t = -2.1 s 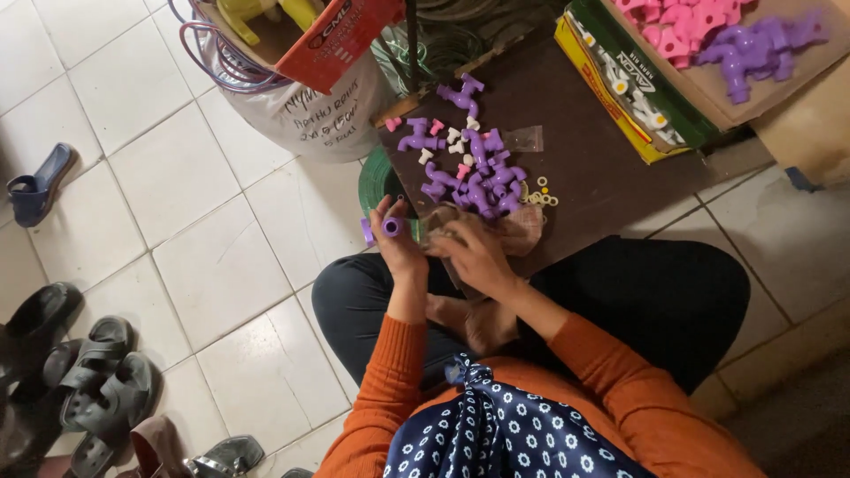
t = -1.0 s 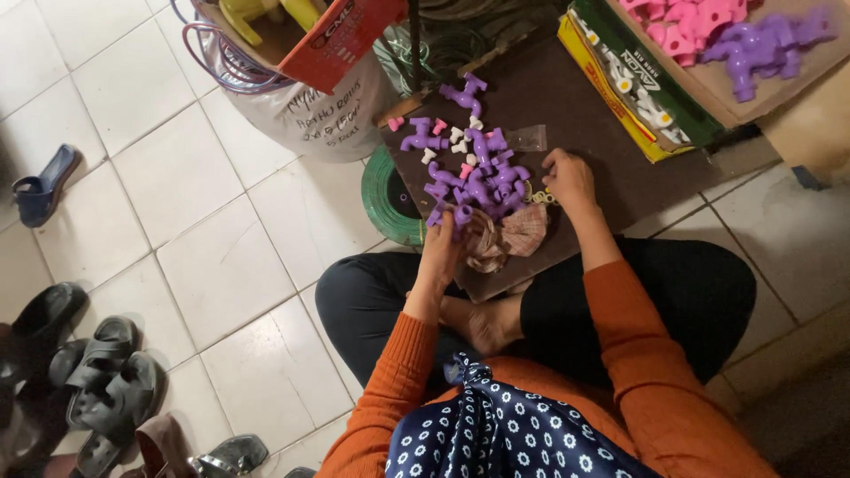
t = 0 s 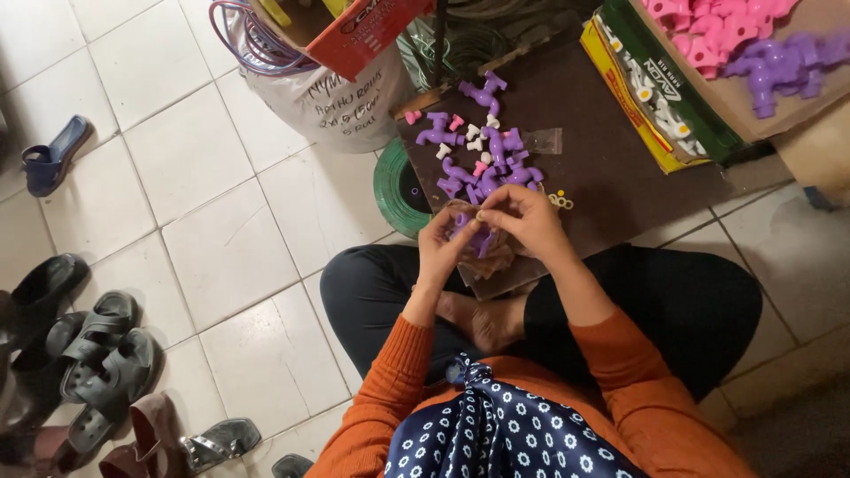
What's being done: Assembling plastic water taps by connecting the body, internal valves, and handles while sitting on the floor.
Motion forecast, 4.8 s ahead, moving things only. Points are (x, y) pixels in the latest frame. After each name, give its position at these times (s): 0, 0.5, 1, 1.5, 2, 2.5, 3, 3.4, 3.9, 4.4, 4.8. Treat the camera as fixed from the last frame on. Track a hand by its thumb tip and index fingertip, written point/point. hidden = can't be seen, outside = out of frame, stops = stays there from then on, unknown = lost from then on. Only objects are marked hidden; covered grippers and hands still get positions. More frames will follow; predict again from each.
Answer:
purple plastic tap body: (473, 231) (469, 235) (483, 252) (481, 257) (447, 247) (451, 247) (417, 260) (389, 252) (451, 239) (475, 256) (471, 273)
small cream washer ring: (478, 214) (479, 211) (476, 227) (472, 234) (431, 225) (441, 225) (396, 241) (365, 237) (433, 213) (466, 225) (463, 240)
purple tap nozzle: hidden hidden hidden hidden hidden hidden hidden (512, 189) (505, 167) (491, 206) (462, 235)
pinkish checked cloth: (487, 252) (487, 252) (487, 252) (487, 252) (476, 235) (491, 244) stops
left hand: (477, 220)/(466, 220) (461, 213)/(463, 192) (485, 243)/(472, 216) (483, 245)/(473, 222) (437, 229)/(435, 219) (446, 230)/(442, 218) (401, 250)/(403, 231) (370, 251)/(368, 230) (446, 220)/(439, 203) (476, 237)/(473, 212) (474, 251)/(473, 226)
right hand: (480, 214)/(482, 203) (482, 212)/(483, 202) (479, 225)/(480, 212) (474, 232)/(480, 217) (487, 232)/(481, 219) (502, 200)/(492, 191) (541, 172)/(540, 163) (509, 203)/(510, 190) (510, 179)/(515, 157) (487, 224)/(486, 197) (461, 249)/(454, 226)

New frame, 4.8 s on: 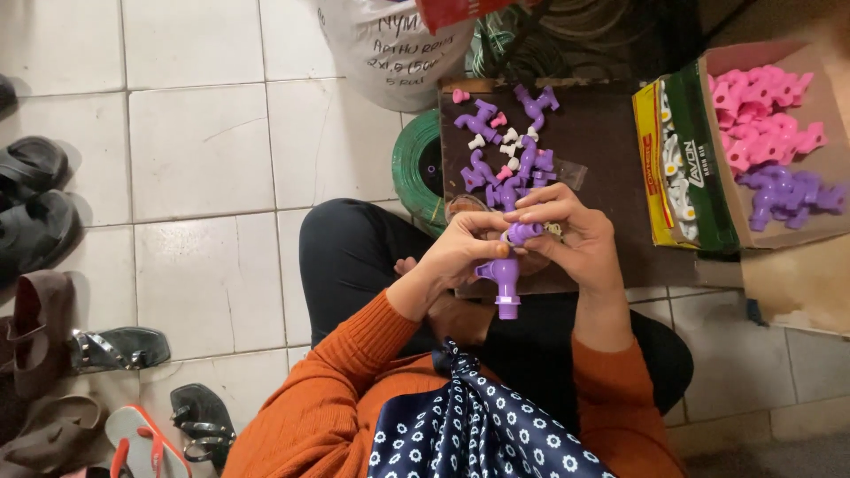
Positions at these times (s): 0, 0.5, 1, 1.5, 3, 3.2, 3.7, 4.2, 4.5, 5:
purple plastic tap body: (503, 271) (501, 273) (492, 268) (490, 272) (499, 254) stops
purple tap nozzle: (526, 232) (516, 240) (515, 241) (514, 249) (523, 231) (531, 229) stops
left hand: (517, 252)/(520, 227) (510, 256)/(509, 225) (505, 252)/(501, 223) (504, 252)/(498, 224) (508, 263)/(509, 215) (508, 267)/(509, 218) (508, 269)/(508, 218) (508, 267)/(508, 217) (508, 268)/(509, 218) (512, 272)/(496, 213)
right hand: (520, 246)/(521, 221) (506, 252)/(509, 230) (500, 256)/(498, 229) (498, 265)/(495, 243) (516, 237)/(514, 228) (515, 241)/(517, 224) (520, 244)/(521, 214) (515, 244)/(514, 217) (512, 247)/(514, 214) (511, 236)/(515, 217)

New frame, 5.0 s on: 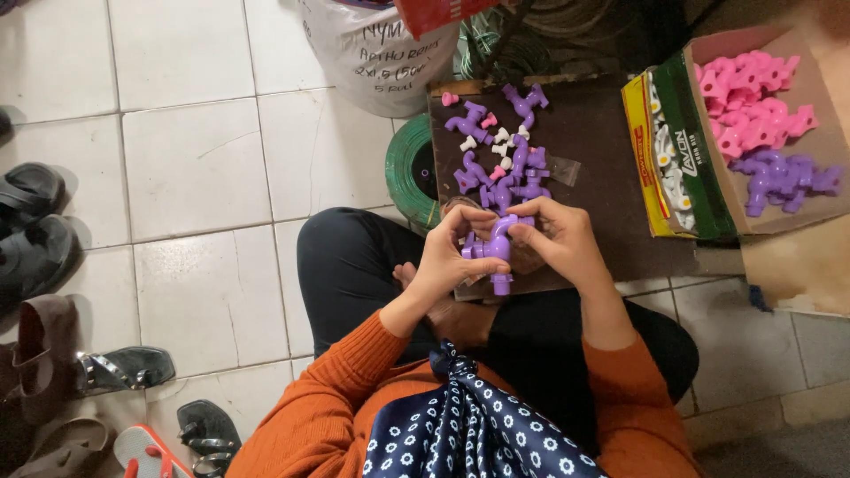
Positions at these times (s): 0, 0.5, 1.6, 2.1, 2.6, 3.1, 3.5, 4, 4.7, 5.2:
purple plastic tap body: (497, 247) (496, 245) (499, 241) (498, 244) (483, 224) (500, 219) (493, 214) (824, 176) (768, 178) (768, 185)
pinkish checked cloth: (518, 258) (518, 258) (518, 258) (518, 258) (518, 258) (518, 258) (518, 258) (525, 241) stops
left hand: (506, 269)/(488, 211) (510, 267)/(490, 232) (519, 256)/(498, 228) (511, 261)/(492, 236) (498, 226)/(477, 211) (485, 217)/(475, 184) (481, 222)/(482, 202) (512, 259)/(514, 239) stops
right hand: (504, 233)/(507, 214) (507, 222)/(507, 206) (519, 210)/(511, 208) (505, 226)/(507, 210) (503, 231)/(522, 206) (522, 236)/(523, 218) (497, 249)/(506, 240) (825, 185)/(837, 182) (763, 182)/(780, 177) (756, 186)/(793, 183)

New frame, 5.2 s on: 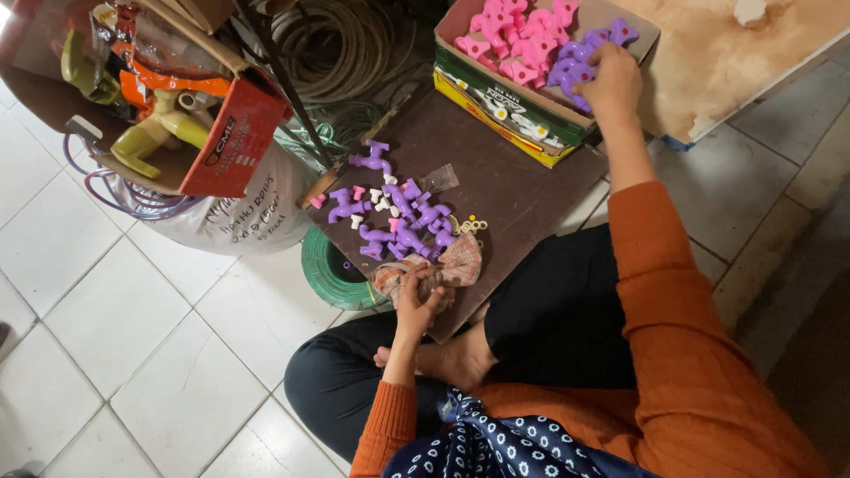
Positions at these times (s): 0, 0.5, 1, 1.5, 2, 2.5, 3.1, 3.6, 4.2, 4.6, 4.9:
purple plastic tap body: (576, 80) (560, 76) (567, 90) (571, 82) (571, 84) (571, 84) (571, 84) (571, 84) (571, 84) hidden hidden
pinkish checked cloth: (432, 270) (429, 272) (431, 270) (432, 269) (433, 271) (431, 272) (416, 286) (449, 235) (402, 276) (427, 258) (425, 258)
purple plastic tap with triangular handle: (376, 240) (376, 240) (376, 240) (376, 240) (376, 240) (376, 240) (376, 240) (375, 239) (384, 235) (422, 260) (414, 262)
left hand: (442, 288)/(434, 272) (440, 288)/(432, 272) (440, 288)/(432, 270) (441, 289)/(434, 272) (441, 289)/(435, 274) (443, 291)/(433, 274) (403, 285)/(406, 276) (384, 253)/(366, 242) (387, 269)/(382, 270) (414, 283)/(408, 281) (409, 291)/(396, 282)
right hand: (568, 89)/(589, 66) (554, 101)/(551, 80) (574, 84)/(565, 81) (589, 72)/(579, 65) (575, 87)/(593, 72) (618, 48)/(621, 41) (431, 267)/(419, 267) (450, 244)/(422, 239) (401, 253)/(377, 248) (408, 257)/(389, 255) (410, 254)/(395, 251)

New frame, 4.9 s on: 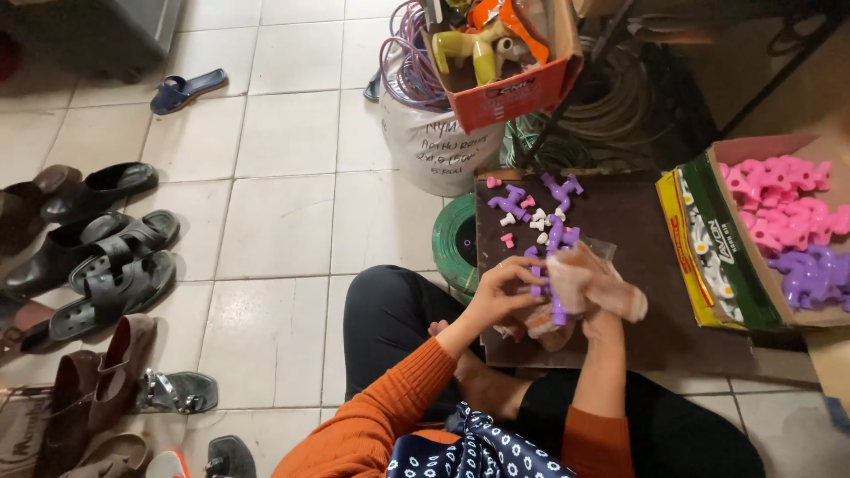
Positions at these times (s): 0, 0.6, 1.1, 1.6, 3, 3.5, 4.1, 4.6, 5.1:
pinkish checked cloth: (584, 288) (569, 306) (555, 285) (565, 281) (537, 296) (538, 313) (524, 325) (521, 316) (519, 312)
purple plastic tap with triangular handle: (550, 285) (529, 288) (507, 259) (545, 279) (530, 277) (521, 298) (452, 238) (485, 268) (489, 270)
left hand: (546, 300)/(543, 284) (542, 298)/(539, 279) (521, 275)/(517, 254) (558, 294)/(555, 263) (540, 282)/(537, 253) (530, 314)/(524, 276) (464, 239)/(452, 224) (504, 265)/(492, 253) (508, 274)/(483, 236)
right hand: (566, 276)/(561, 264) (551, 289)/(549, 282) (593, 282)/(598, 260) (558, 275)/(579, 258) (535, 292)/(544, 256) (534, 300)/(524, 280) (508, 325)/(504, 294) (512, 317)/(511, 295) (520, 306)/(526, 288)

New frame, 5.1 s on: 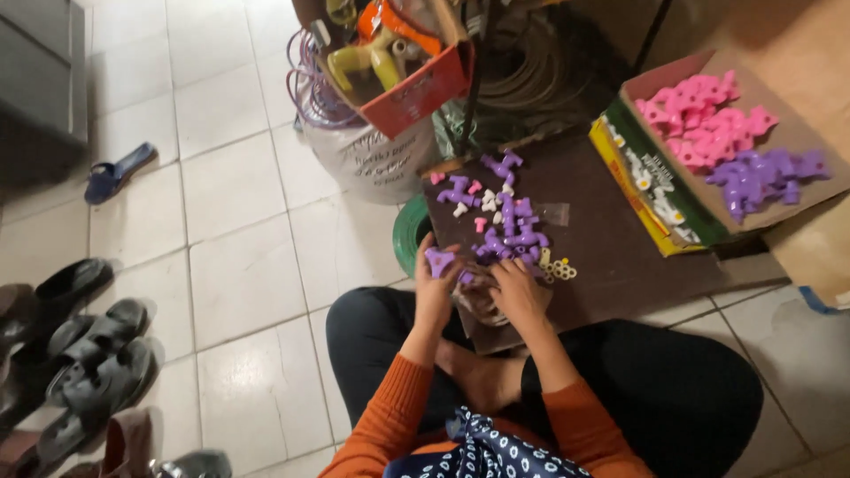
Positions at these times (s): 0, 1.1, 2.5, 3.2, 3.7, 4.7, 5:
purple plastic tap with triangular handle: (448, 266) (477, 279) (478, 274) (465, 265) (479, 293) (475, 305) (465, 306)
small cream washer ring: hidden (565, 261) (565, 242) (486, 263) (488, 269) (476, 283) (466, 284)
left hand: (463, 265)/(431, 236) (487, 277)/(478, 251) (462, 257)/(458, 231) (454, 249)/(470, 231) (486, 278)/(481, 256) (479, 287)/(482, 272) (469, 290)/(470, 275)
right hand: (489, 291)/(490, 272) (568, 263)/(568, 253) (566, 244)/(567, 237) (489, 263)/(493, 256) (492, 268)/(495, 260) (479, 284)/(489, 276) (468, 287)/(477, 274)

